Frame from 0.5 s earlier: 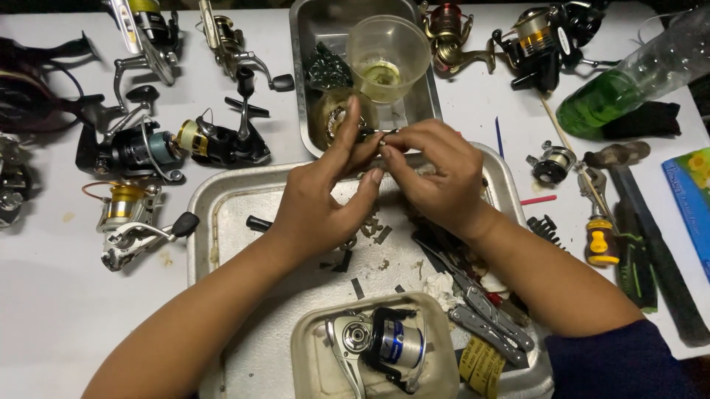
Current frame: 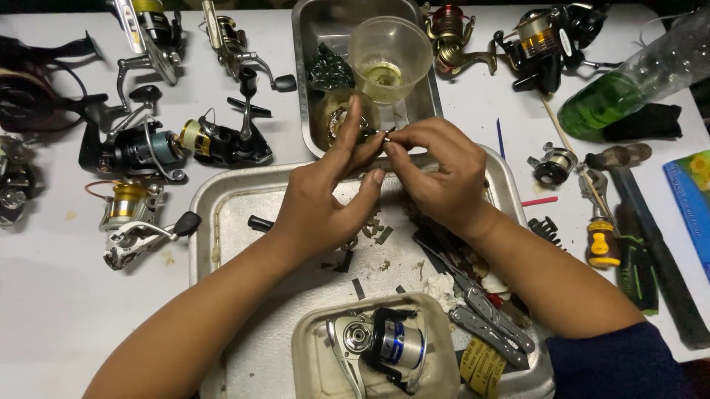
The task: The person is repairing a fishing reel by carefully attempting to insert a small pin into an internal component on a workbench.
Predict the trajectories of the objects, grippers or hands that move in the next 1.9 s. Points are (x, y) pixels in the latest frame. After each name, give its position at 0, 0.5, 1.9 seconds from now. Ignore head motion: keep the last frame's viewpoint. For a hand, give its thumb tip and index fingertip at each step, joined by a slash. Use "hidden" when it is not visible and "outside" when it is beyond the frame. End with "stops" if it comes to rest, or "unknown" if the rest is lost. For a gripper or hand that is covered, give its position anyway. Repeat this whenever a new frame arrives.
left hand: (383, 182)/(356, 107) (382, 183)/(355, 106) (379, 179)/(326, 93)

